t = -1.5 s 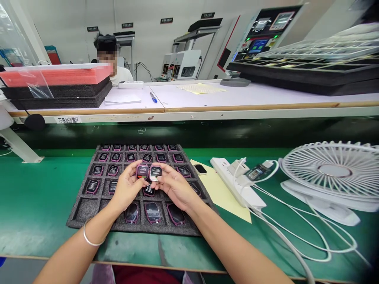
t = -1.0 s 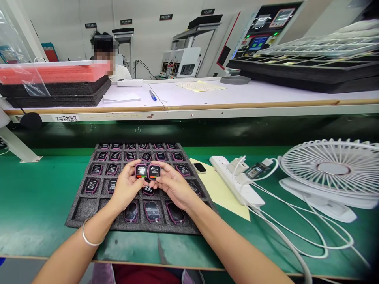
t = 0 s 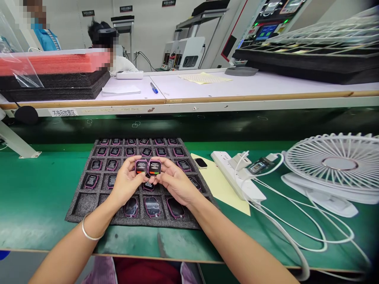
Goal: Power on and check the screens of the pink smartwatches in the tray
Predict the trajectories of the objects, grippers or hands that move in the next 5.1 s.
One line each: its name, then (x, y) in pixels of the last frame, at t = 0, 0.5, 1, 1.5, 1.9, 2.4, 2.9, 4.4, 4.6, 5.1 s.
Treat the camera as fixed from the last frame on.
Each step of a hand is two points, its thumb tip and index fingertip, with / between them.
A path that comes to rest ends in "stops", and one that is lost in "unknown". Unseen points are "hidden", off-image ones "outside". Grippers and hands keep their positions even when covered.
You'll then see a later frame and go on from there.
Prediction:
pink smartwatch: (141, 166) (144, 168) (141, 168) (144, 79) outside (132, 53) (135, 161) (137, 168) (138, 167) (138, 174)
pink smartwatch: (155, 167) (157, 168) (155, 168) (181, 70) hidden hidden (153, 161) (158, 165) (155, 166) (157, 170)
left hand: (148, 174)/(141, 158) (146, 171)/(143, 160) (142, 170)/(141, 158) (145, 91)/(141, 61) (166, 10)/outside (162, 88)/(133, 13) (145, 167)/(137, 151) (139, 170)/(136, 157) (139, 169)/(137, 157) (144, 172)/(140, 163)
right hand: (155, 177)/(152, 160) (153, 171)/(152, 162) (153, 168)/(151, 160) (188, 50)/(180, 51) unknown

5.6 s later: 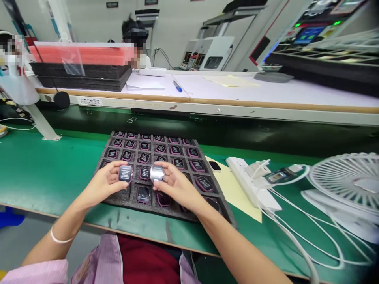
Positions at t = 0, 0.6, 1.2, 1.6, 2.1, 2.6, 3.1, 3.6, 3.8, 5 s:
pink smartwatch: (125, 174) (100, 186) stops
pink smartwatch: (157, 174) (121, 186) stops
pink smartwatch: (143, 194) (143, 194) (149, 197) (153, 155) (153, 166) stops
pink smartwatch: (163, 199) (163, 200) (162, 201) (178, 167) (164, 170) stops
left hand: (129, 183)/(127, 165) (111, 187)/(111, 171) (150, 200)/(148, 193) (160, 158)/(155, 152) (155, 170)/(155, 158) (156, 168)/(153, 157) (156, 169)/(154, 156) (155, 171)/(155, 157) stops
right hand: (153, 182)/(152, 165) (133, 190)/(132, 176) (159, 201)/(165, 198) (174, 165)/(168, 159) (166, 174)/(159, 162) (168, 172)/(159, 162) (169, 173)/(160, 161) stops

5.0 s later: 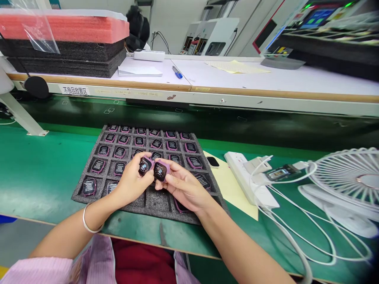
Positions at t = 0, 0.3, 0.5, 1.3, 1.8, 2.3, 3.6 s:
pink smartwatch: (145, 166) (145, 166) (145, 165) (149, 162) (152, 164) (153, 164) (154, 168)
pink smartwatch: (160, 170) (160, 170) (161, 169) (165, 165) (168, 165) (170, 164) (169, 168)
left hand: (150, 171)/(150, 156) (151, 171)/(151, 156) (151, 170)/(150, 155) (151, 161)/(148, 149) (157, 166)/(151, 155) (157, 166)/(151, 155) (154, 168)/(153, 158)
right hand: (166, 176)/(157, 161) (166, 176)/(156, 161) (166, 174)/(157, 160) (168, 167)/(161, 155) (167, 168)/(163, 156) (167, 167)/(164, 156) (165, 168)/(164, 160)

